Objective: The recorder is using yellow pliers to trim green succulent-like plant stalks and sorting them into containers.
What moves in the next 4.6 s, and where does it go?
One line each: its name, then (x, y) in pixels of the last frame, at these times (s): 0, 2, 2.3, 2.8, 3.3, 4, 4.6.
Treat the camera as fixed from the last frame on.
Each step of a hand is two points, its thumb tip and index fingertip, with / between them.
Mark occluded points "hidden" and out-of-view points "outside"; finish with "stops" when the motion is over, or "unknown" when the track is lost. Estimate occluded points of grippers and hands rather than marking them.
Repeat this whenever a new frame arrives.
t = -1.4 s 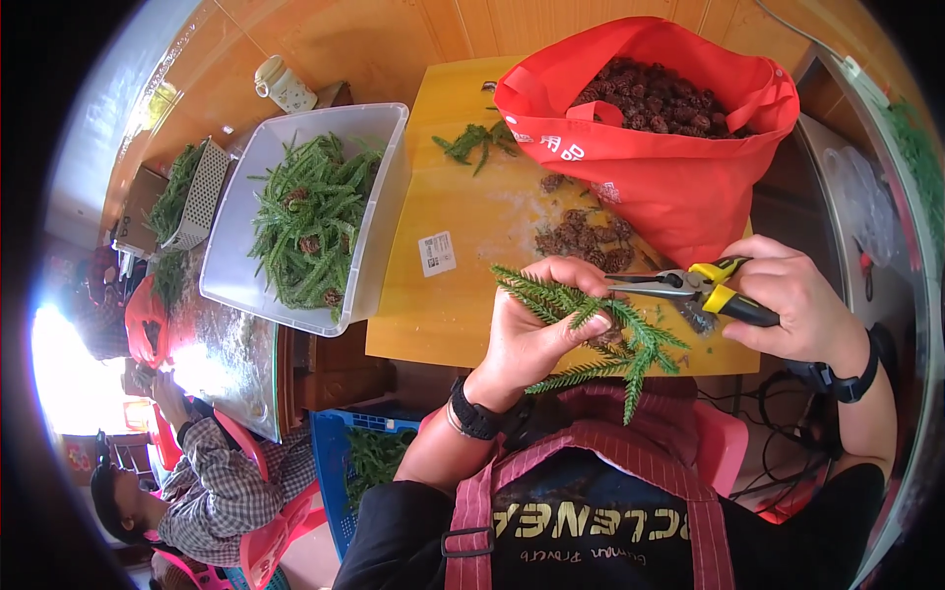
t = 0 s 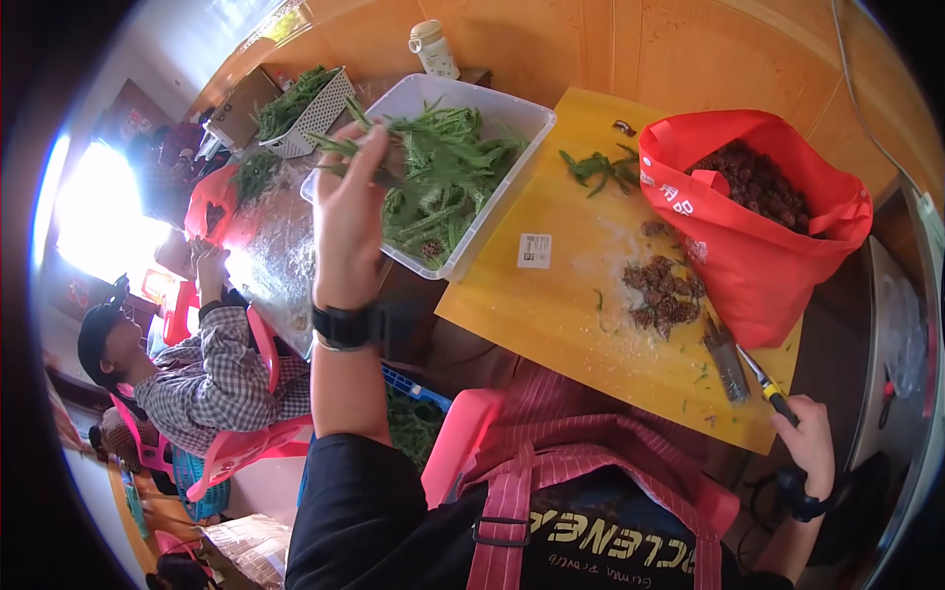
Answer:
yellow and black pliers: (769, 389) (797, 359) stops
small frosted pine cone: hidden (643, 294) (638, 290) (682, 308) (690, 322) (691, 326) (700, 329)
thin piece of wire: hidden hidden hidden (739, 322) (702, 333) (705, 334) (715, 336)
left hand: (374, 132)/(370, 124) (631, 284)/(640, 276) (631, 286)/(641, 272) (675, 323)/(689, 283) (690, 353)/(693, 305) (696, 355)/(687, 312) (695, 349)/(699, 306)
right hand: (775, 422)/(784, 415) (710, 308)/(708, 309) (713, 301)/(717, 304) (772, 322)/(789, 311) (723, 348)/(724, 333) (721, 351)/(726, 335) (723, 355)/(726, 343)

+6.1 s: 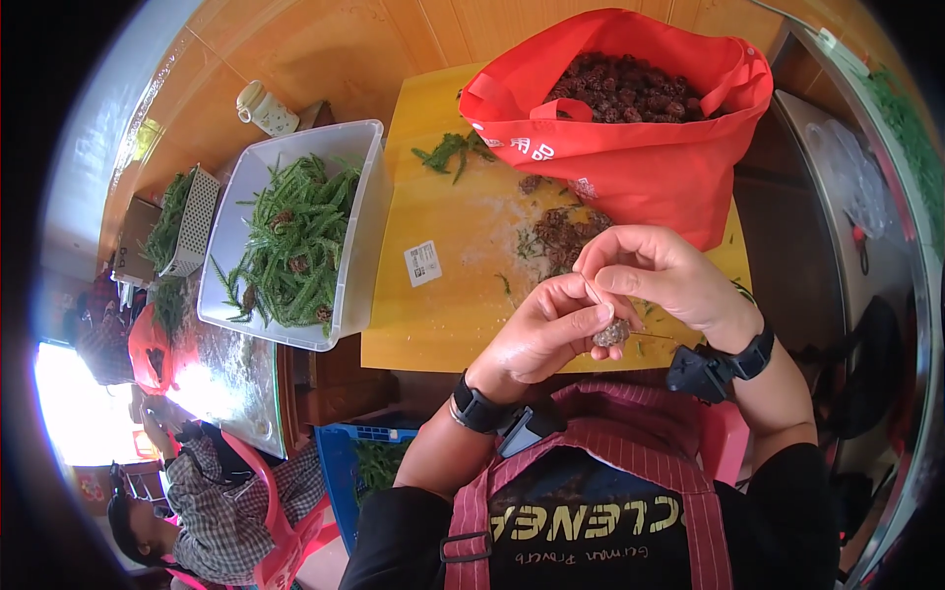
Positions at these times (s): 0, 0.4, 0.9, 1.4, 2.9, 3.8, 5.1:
small frosted pine cone: (610, 332) (614, 334) (597, 311) (617, 344) (621, 315) (624, 325) (626, 311)
thin piece of wire: (616, 314) (621, 318) (620, 308) (633, 330) (653, 312) (637, 331) (632, 291)
left hand: (601, 304)/(618, 314) (608, 314)/(623, 321) (582, 288)/(590, 299) (612, 320)/(622, 335) (611, 319)/(614, 300) (610, 324)/(612, 310) (622, 320)/(623, 305)
right hand: (603, 276)/(585, 276) (597, 278)/(593, 283) (639, 318)/(642, 302) (664, 337)/(595, 291) (643, 285)/(639, 287) (640, 338)/(629, 300) (646, 316)/(656, 315)

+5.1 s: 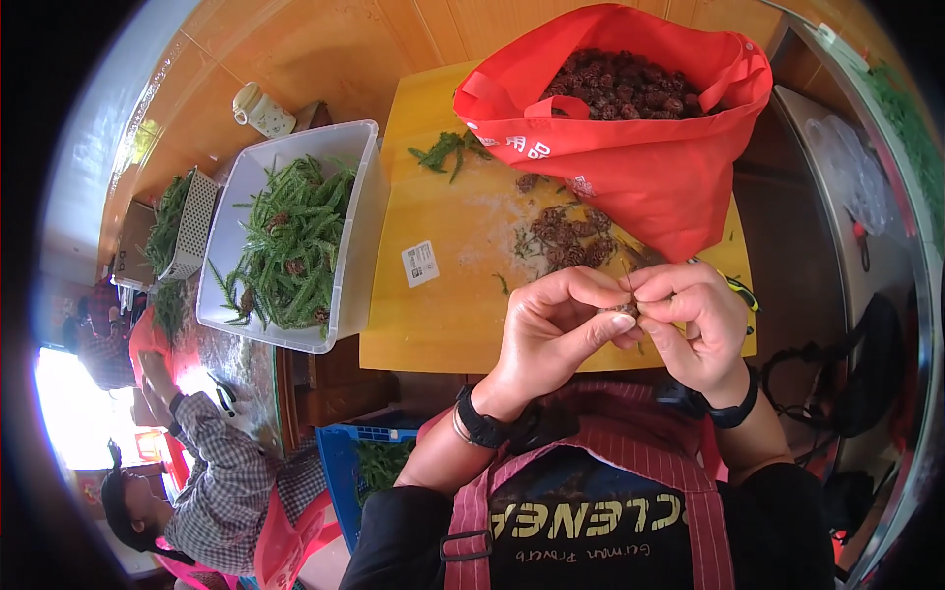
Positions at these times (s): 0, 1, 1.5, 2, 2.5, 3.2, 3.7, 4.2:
yellow and black pliers: (737, 294) (732, 291) (712, 311) (696, 311) (692, 306) (683, 298) stops
small frosted pine cone: (625, 311) (589, 286) (618, 297) (617, 302) (616, 297) (618, 278) (607, 280) (616, 275)
thin piece of wire: (631, 291) (617, 269) (634, 280) (623, 282) (619, 278) (619, 263) (616, 262) hidden
left hand: (620, 320)/(621, 306) (571, 288)/(572, 267) (596, 294)/(601, 275) (598, 299)/(599, 283) (599, 295)/(600, 278) (606, 290)/(603, 281) (608, 282)/(608, 265) (610, 283)/(606, 274)
right hand: (644, 316)/(655, 316) (755, 313)/(761, 294) (733, 355)/(748, 339) (713, 349)/(736, 333) (713, 338)/(739, 333) (703, 333)/(726, 326) (701, 331)/(721, 325) (699, 338)/(710, 328)

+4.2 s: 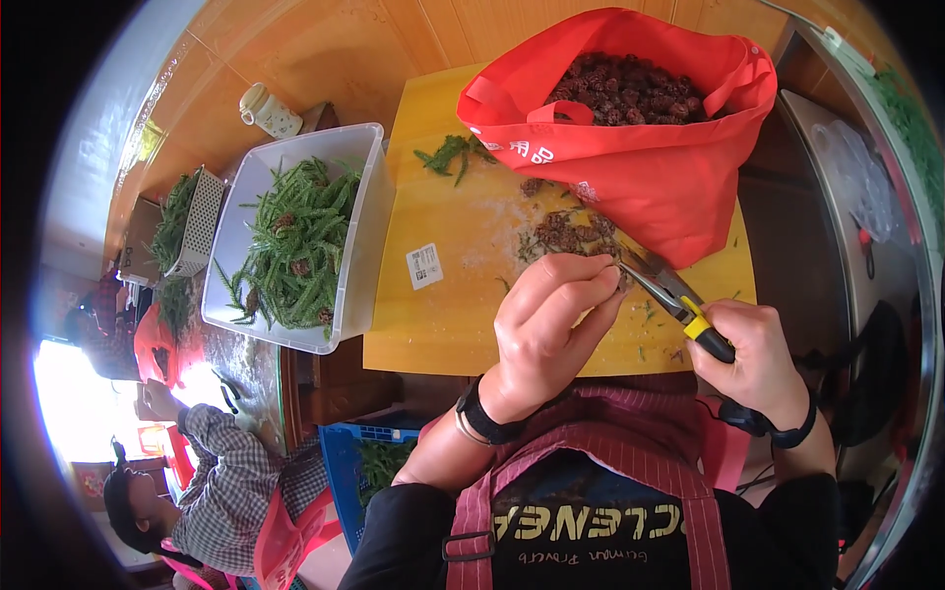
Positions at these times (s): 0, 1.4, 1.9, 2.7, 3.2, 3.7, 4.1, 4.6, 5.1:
yellow and black pliers: (684, 308) (722, 313) stops
small frosted pine cone: (616, 282) (606, 273) (643, 268) (662, 289) (638, 261) (653, 265) (653, 259) (647, 255) (656, 255)
green fir sprig: (452, 153) (452, 153) (450, 149) (476, 226) (560, 277) (569, 276) (580, 271) (577, 270) (585, 269)
left hand: (610, 289)/(605, 281) (598, 287)/(591, 264) (470, 148)/(450, 136) (455, 230)/(473, 217) (540, 280)/(558, 249) (551, 294)/(563, 239) (559, 304)/(571, 260) (553, 285)/(573, 284) (566, 327)/(579, 297)
right hand: (700, 345)/(711, 335) (614, 287)/(599, 249) (629, 270)/(617, 271) (650, 294)/(631, 280) (592, 280)/(622, 263) (611, 272)/(633, 266) (613, 262)/(633, 254) (614, 258)/(632, 250) (621, 255)/(643, 251)

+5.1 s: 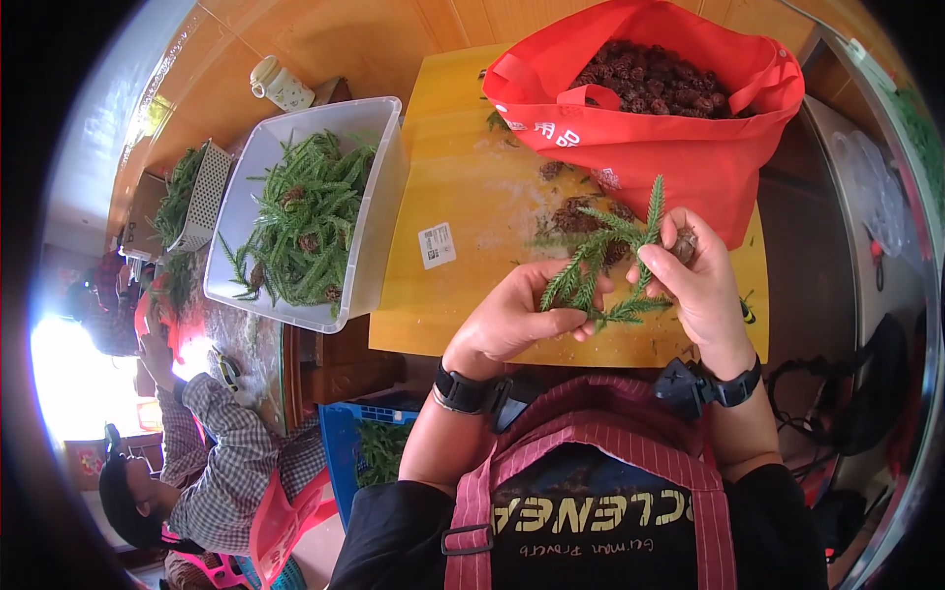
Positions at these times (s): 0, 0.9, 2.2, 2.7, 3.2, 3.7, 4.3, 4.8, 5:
small frosted pine cone: (681, 249) (715, 291) (684, 281) (641, 333) (636, 297) (638, 280) (644, 296) (635, 279) (628, 277)
green fir sprig: (610, 258) (595, 241) (609, 315) (602, 285) (612, 282) (609, 277) (603, 286) (607, 284) (606, 278)
left hand: (585, 316)/(600, 286) (570, 256)/(558, 235) (603, 309)/(587, 294) (580, 279)/(562, 276) (598, 289)/(579, 290) (608, 283)/(588, 281) (594, 277)/(577, 275) (601, 279)/(588, 276) (595, 274)/(588, 266)
right hand: (646, 246)/(667, 244) (657, 283)/(695, 279) (646, 300)/(676, 282) (626, 355)/(629, 318) (628, 315)/(643, 283) (646, 299)/(661, 251) (645, 320)/(665, 250) (639, 299)/(662, 239) (635, 295)/(657, 234)

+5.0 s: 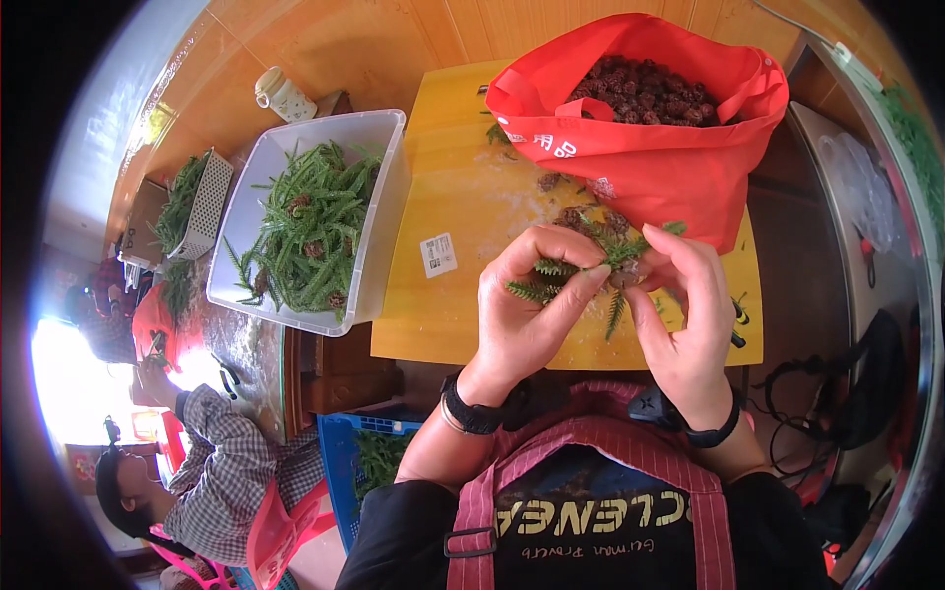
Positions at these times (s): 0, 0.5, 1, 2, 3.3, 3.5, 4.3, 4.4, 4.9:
small frosted pine cone: (625, 274) (614, 270) (617, 274) (622, 299) hidden hidden hidden hidden (636, 314)
green fir sprig: (605, 264) (595, 264) (601, 268) (612, 291) (626, 304) stops
left hand: (593, 273)/(587, 264) (592, 270)/(592, 260) (596, 276)/(595, 267) (607, 302)/(604, 293) (615, 305)/(615, 296) (619, 306)/(619, 296) (629, 300)/(631, 293) stops
right hand: (631, 293)/(650, 232) (617, 287)/(619, 233) (616, 292)/(635, 239) (627, 270)/(636, 229) (645, 314)/(649, 283) (640, 316)/(642, 268) (644, 300)/(664, 288) (643, 299)/(665, 289) (654, 305)/(647, 291)

